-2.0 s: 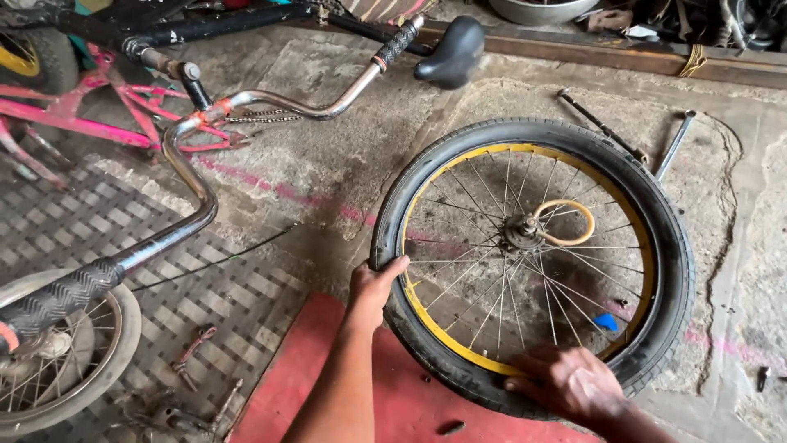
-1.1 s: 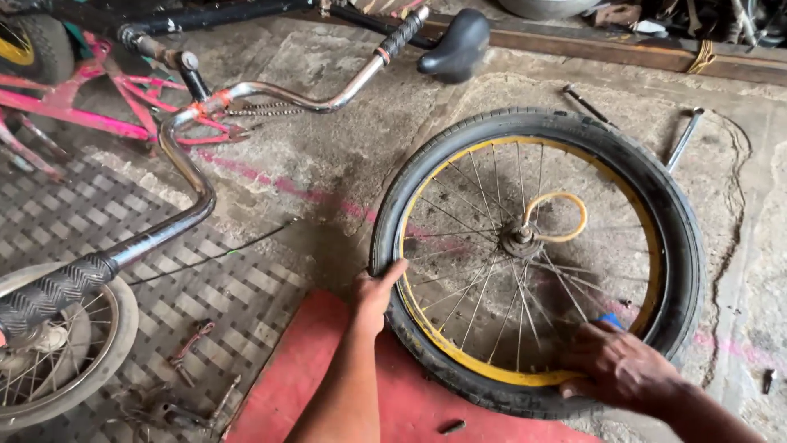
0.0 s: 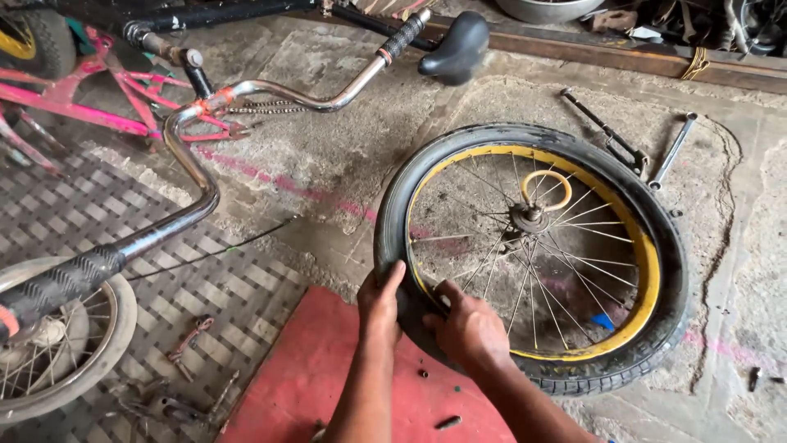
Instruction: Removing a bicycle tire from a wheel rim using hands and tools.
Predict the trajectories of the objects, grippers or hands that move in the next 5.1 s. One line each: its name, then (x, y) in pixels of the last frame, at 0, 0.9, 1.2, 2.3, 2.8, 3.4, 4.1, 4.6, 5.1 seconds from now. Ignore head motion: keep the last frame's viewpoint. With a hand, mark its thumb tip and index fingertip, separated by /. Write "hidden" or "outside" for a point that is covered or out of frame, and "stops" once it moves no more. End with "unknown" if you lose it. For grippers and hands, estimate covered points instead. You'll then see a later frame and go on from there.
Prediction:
bicycle wheel with yellow rim and black tire: (532, 256) (534, 256) (517, 261) (533, 257) (527, 252) (536, 251) (529, 250) (537, 249) (545, 255)
left hand: (399, 264)/(399, 262) (410, 282)/(401, 282) (412, 273)/(392, 285) (421, 284)/(394, 289) (411, 285)/(411, 290) (422, 293)/(402, 282) (423, 293)/(400, 288) (421, 286)/(414, 286) (427, 270)/(420, 274)
right hand: (427, 319)/(439, 292) (427, 331)/(433, 318) (444, 349)/(445, 335) (427, 327)/(438, 304) (434, 335)/(443, 306) (428, 335)/(445, 331) (431, 328)/(447, 297) (435, 327)/(451, 301) (495, 368)/(491, 349)

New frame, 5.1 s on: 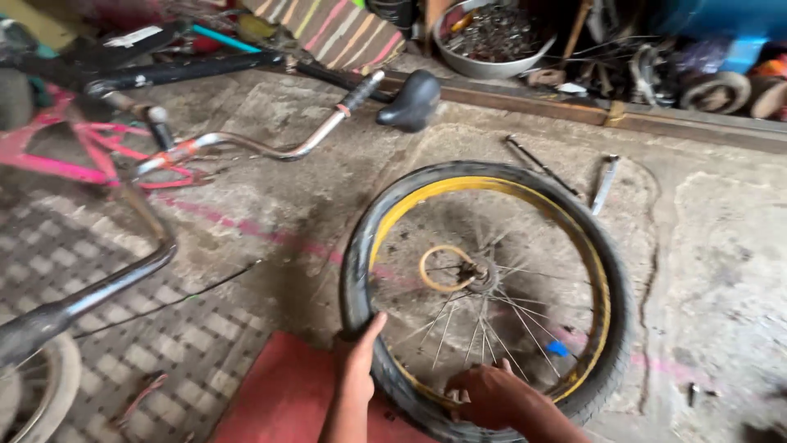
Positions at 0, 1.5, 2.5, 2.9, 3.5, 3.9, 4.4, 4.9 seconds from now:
bicycle wheel with yellow rim and black tire: (487, 299) (459, 282) (488, 268) (472, 263) (480, 310) (480, 310) (480, 310) (484, 273)
green-handled screwdriver: hidden outside hidden hidden (590, 408) outside (447, 297) (515, 311)
left hand: (381, 317)/(376, 320) (532, 348)/(525, 309) (479, 393)/(466, 354) (485, 386)/(467, 358) (520, 375)/(506, 318) (402, 343)/(385, 323) (422, 322)/(413, 306) (451, 418)/(447, 365)
right hand: (453, 413)/(448, 392) outside outside outside (645, 349)/(642, 335) (536, 352)/(534, 343) (460, 271)/(460, 276) (521, 304)/(528, 289)

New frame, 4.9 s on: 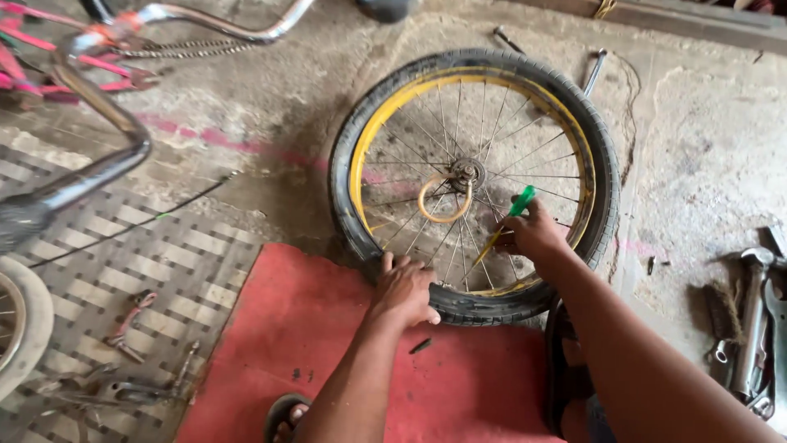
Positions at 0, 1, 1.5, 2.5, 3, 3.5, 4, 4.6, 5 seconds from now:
green-handled screwdriver: (505, 223) (460, 298) (503, 237) (422, 334) (424, 352) (425, 373) stops
left hand: (436, 322)/(432, 277) (442, 317)/(438, 279) (431, 319)/(428, 284) (425, 311)/(426, 283) (384, 242)/(342, 258) (380, 217)/(311, 212) (376, 240)/(358, 239) (379, 242)/(372, 244) (374, 225)/(355, 238)
right hand: (507, 217)/(513, 203) (455, 303)/(462, 293) (489, 236)/(484, 237) (420, 343)/(415, 337) (406, 375)/(401, 370) (411, 288)/(412, 282) (380, 282)/(388, 261) (368, 277)/(385, 265) (373, 248)/(383, 228)

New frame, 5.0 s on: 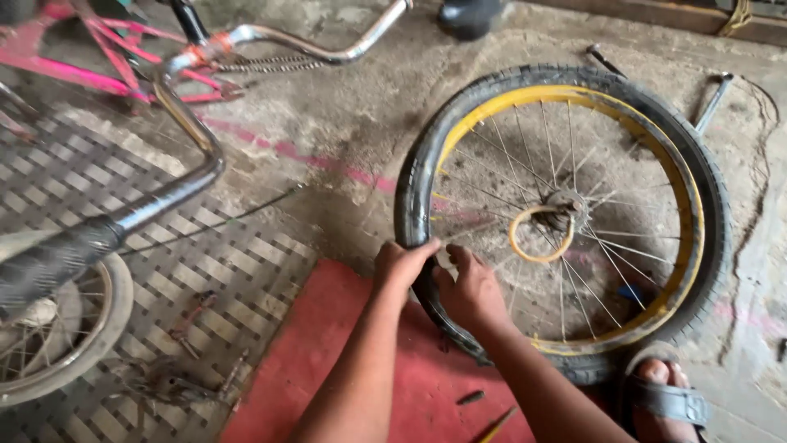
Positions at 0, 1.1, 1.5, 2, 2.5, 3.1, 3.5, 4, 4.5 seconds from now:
bicycle wheel with yellow rim and black tire: (563, 224) (564, 208) (573, 206) (579, 205) (569, 207) (575, 205) (575, 214) (572, 216) (568, 229)
left hand: (438, 242)/(416, 254) (442, 204)/(391, 194) (443, 213)/(426, 209) (449, 215)/(433, 208) (450, 212)/(403, 215) (447, 219)/(433, 219) (443, 226)/(435, 218) (435, 193)/(419, 200) (424, 187)/(408, 209)
right hand: (436, 269)/(449, 248) (425, 259)/(435, 223) (422, 258)/(435, 225) (431, 268)/(440, 227) (441, 274)/(445, 237) (432, 252)/(442, 240) (432, 255)/(449, 236) (427, 249)/(440, 257) (427, 241)/(442, 253)

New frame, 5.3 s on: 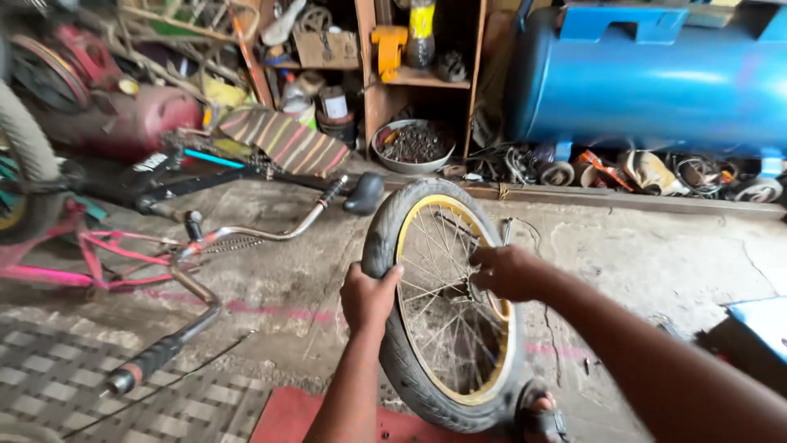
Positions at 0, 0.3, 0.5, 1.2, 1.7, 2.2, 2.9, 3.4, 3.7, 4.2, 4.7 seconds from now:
bicycle wheel with yellow rim and black tire: (445, 304) (422, 346) (437, 361) (506, 325) (498, 289) (469, 262) (484, 247) (487, 247) (492, 248) (467, 236) (473, 245)
left hand: (401, 267)/(376, 271) (399, 289)/(356, 272) (428, 319)/(383, 267) (432, 248)/(403, 202) (517, 234)/(425, 197) (486, 215)/(419, 160) (499, 193)/(451, 159) (509, 199)/(466, 156) (513, 201)/(473, 158) (483, 172)/(438, 161) (490, 180)/(447, 156)
right hand: (473, 278)/(471, 264) (529, 306)/(525, 281) (525, 312)/(522, 268) (478, 308)/(504, 231) (558, 240)/(565, 245) outside/(478, 436) (420, 427)/(419, 426) (455, 432)/(453, 431) (381, 436)/(379, 433) (528, 326)/(516, 316) (503, 384)/(502, 386)

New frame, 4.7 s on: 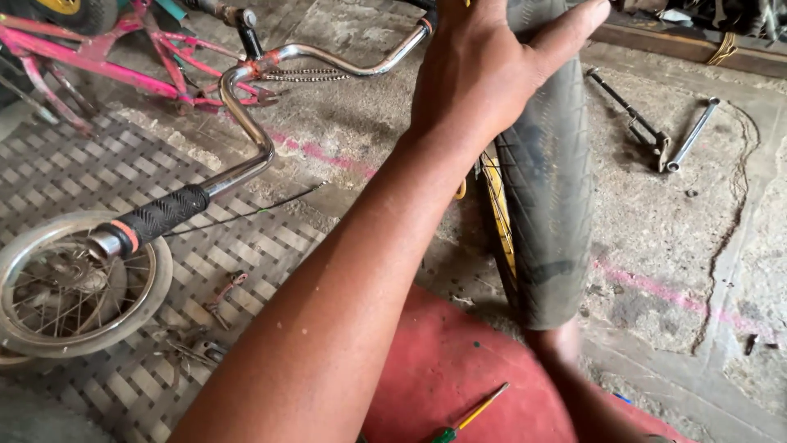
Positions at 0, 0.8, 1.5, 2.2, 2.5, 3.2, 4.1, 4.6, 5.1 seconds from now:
bicycle wheel with yellow rim and black tire: (531, 154) (500, 192) (520, 312) (489, 265) (518, 248) (569, 267) (568, 268) (584, 260) (635, 268)
left hand: (600, 20)/outside (563, 116)/(453, 11) (514, 303)/(456, 195) (534, 279)/(496, 176) (457, 231)/(452, 202) (489, 262)/(497, 240) (491, 266)/(501, 241) (501, 256)/(504, 233) (527, 258)/(529, 232)
right hand: (557, 313)/(554, 315) (613, 385)/(628, 363) (548, 265)/(599, 174) (565, 271)/(569, 253) (582, 257)/(581, 267) (601, 284)/(607, 267) (615, 279)/(609, 274) (616, 287)/(620, 262) (633, 283)/(637, 257)

